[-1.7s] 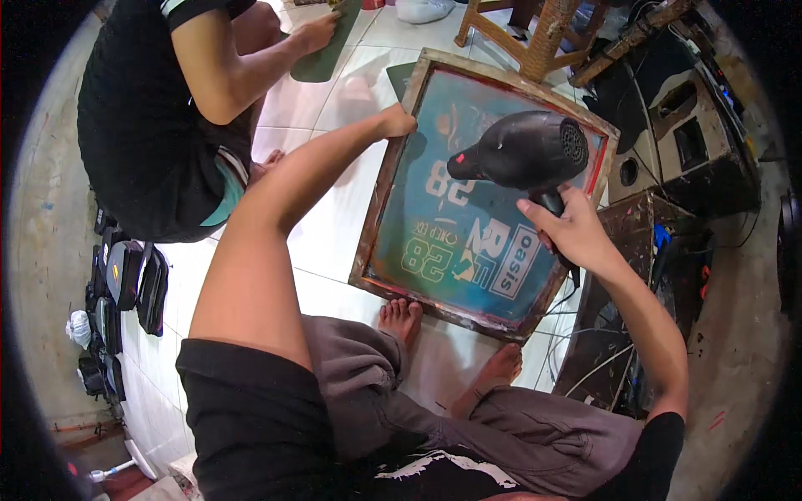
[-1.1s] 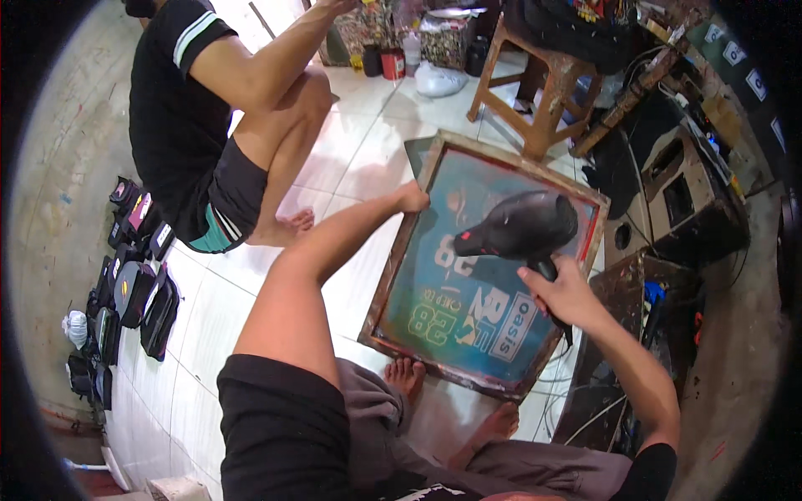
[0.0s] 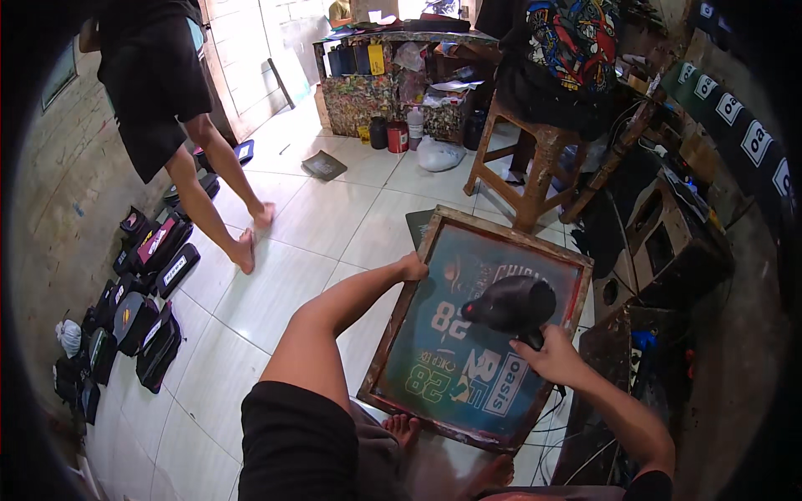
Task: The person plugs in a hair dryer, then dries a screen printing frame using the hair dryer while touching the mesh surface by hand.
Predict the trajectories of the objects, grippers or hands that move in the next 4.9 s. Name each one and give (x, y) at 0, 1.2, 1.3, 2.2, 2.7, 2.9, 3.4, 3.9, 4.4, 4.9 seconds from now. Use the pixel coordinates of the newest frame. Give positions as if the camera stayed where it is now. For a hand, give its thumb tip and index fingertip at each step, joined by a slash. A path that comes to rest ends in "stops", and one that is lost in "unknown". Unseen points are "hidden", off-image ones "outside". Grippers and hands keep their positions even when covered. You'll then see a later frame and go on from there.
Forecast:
black hair dryer: (514, 306) (601, 293) (601, 296) (606, 295) (606, 303) (606, 310) (606, 306) (549, 313) (501, 308) (499, 313)
right hand: (515, 344)/(517, 330) (596, 325)/(599, 319) (598, 328)/(601, 323) (603, 331)/(605, 331) (604, 342)/(609, 331) (603, 345)/(609, 330) (598, 341)/(605, 328) (544, 345)/(548, 333) (509, 340)/(511, 325) (510, 342)/(516, 323)

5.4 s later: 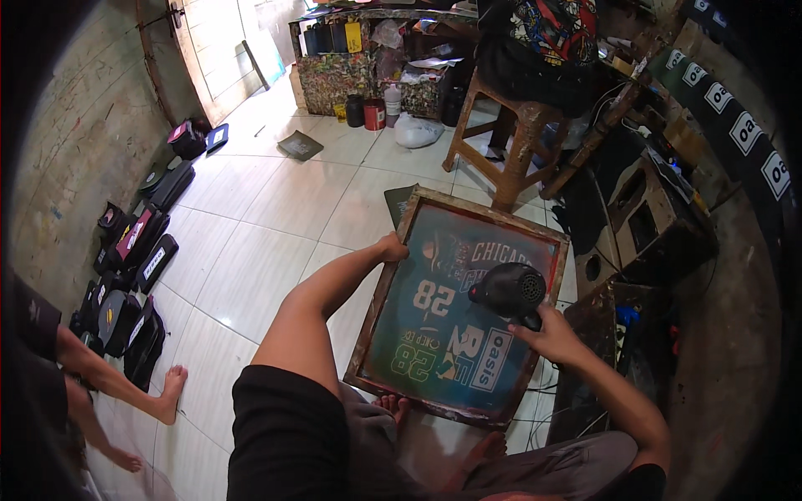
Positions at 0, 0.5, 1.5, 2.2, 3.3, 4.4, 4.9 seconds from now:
black hair dryer: (510, 291) (519, 287) (518, 297) (472, 263) (495, 284) (506, 253) (527, 247)
right hand: (511, 327)/(516, 308) (519, 323)/(522, 307) (521, 332)/(524, 319) (476, 299)/(483, 284) (498, 317)/(506, 305) (500, 287)/(508, 278) (517, 277)/(523, 271)

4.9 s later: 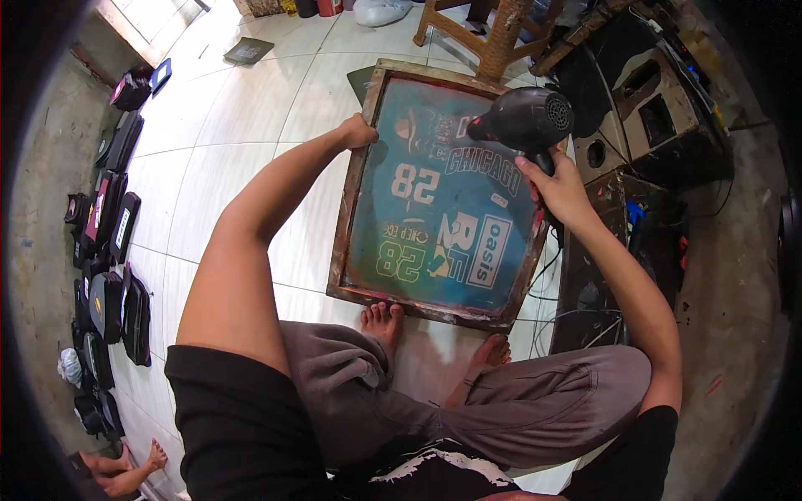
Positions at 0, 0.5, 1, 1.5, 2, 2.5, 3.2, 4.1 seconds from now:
black hair dryer: (526, 121) (549, 145) (567, 192) (537, 271) (504, 286) (526, 274) (529, 282) (480, 272)
wooden screen printing frame: (446, 194) (446, 198) (442, 201) (438, 203) (434, 204) (436, 206) (435, 207) (443, 203)
right hand: (517, 157)/(523, 150) (546, 181)/(551, 171) (568, 228)/(571, 220) (549, 303)/(555, 293) (513, 319)/(518, 315) (538, 305)/(541, 296) (539, 312)/(546, 314) (493, 302)/(493, 297)

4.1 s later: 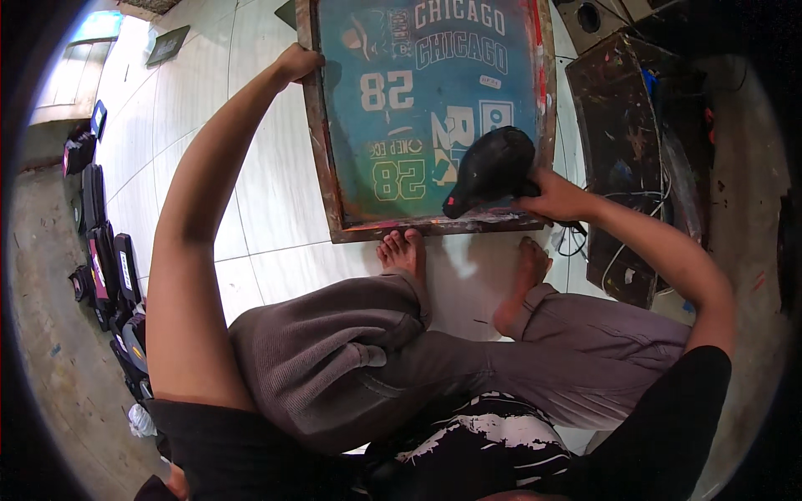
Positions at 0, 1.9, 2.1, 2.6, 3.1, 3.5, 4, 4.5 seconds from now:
black hair dryer: (494, 169) (437, 175) (437, 175) (428, 178) (419, 183) stops
right hand: (517, 201)/(515, 194) (467, 209)/(473, 195) (465, 206)/(457, 191) (457, 210)/(452, 194) (449, 217)/(445, 202) stops

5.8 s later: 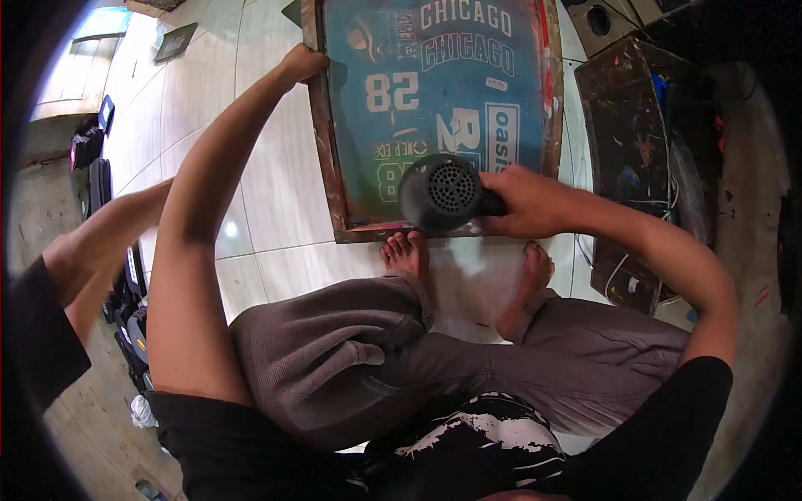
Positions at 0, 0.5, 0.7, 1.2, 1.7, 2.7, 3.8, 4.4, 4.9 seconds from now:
black hair dryer: (442, 194) (472, 195) (468, 188) (474, 184) (448, 178) (431, 164) (390, 172) stops
wooden screen printing frame: (434, 105) (433, 94) (437, 94) (437, 75) (440, 74) (431, 46) stops
left hand: (330, 58)/(327, 55) (329, 52)/(328, 44) (337, 52)/(336, 41) (330, 47)/(326, 32) (337, 39)/(330, 25) (406, 229)/(365, 198) (410, 215)/(414, 183) (387, 227)/(382, 193) (396, 223)/(393, 182)
right hand: (480, 222)/(473, 197) (527, 217)/(525, 186) (528, 211)/(525, 180) (530, 209)/(528, 180) (503, 207)/(507, 173) (473, 193)/(476, 174) (430, 202)/(430, 180) stops

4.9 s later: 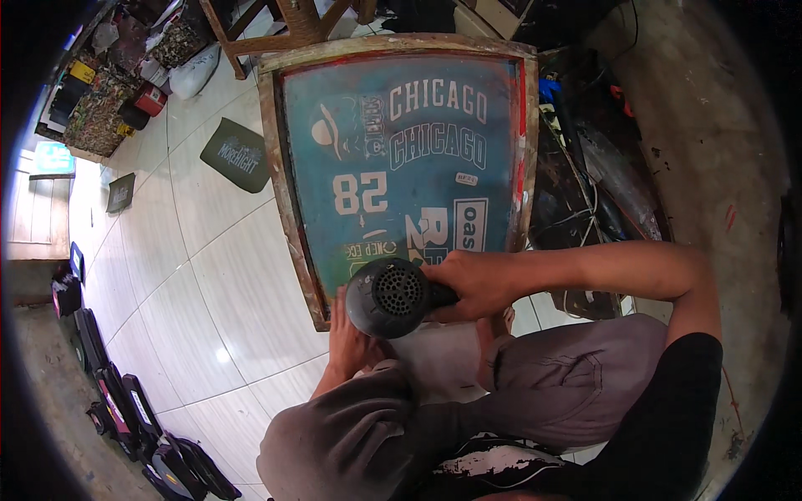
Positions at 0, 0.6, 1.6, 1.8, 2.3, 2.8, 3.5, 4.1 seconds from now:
black hair dryer: (391, 297) (405, 294) (520, 121) (514, 117) (547, 111) (602, 131) (613, 144) (600, 135)
left hand: (380, 321)/(367, 285) (376, 258)/(363, 227) (388, 119)/(345, 86) (432, 158)/(403, 113) (428, 188)/(424, 144) (477, 125)/(468, 79) (504, 158)/(512, 118) unknown
right hand: (434, 318)/(425, 294) (443, 318)/(437, 295) (521, 169)/(520, 145) (508, 164)/(510, 151) (530, 154)/(533, 143) (587, 162)/(589, 162) (593, 180)/(594, 169) (583, 174)/(586, 168)

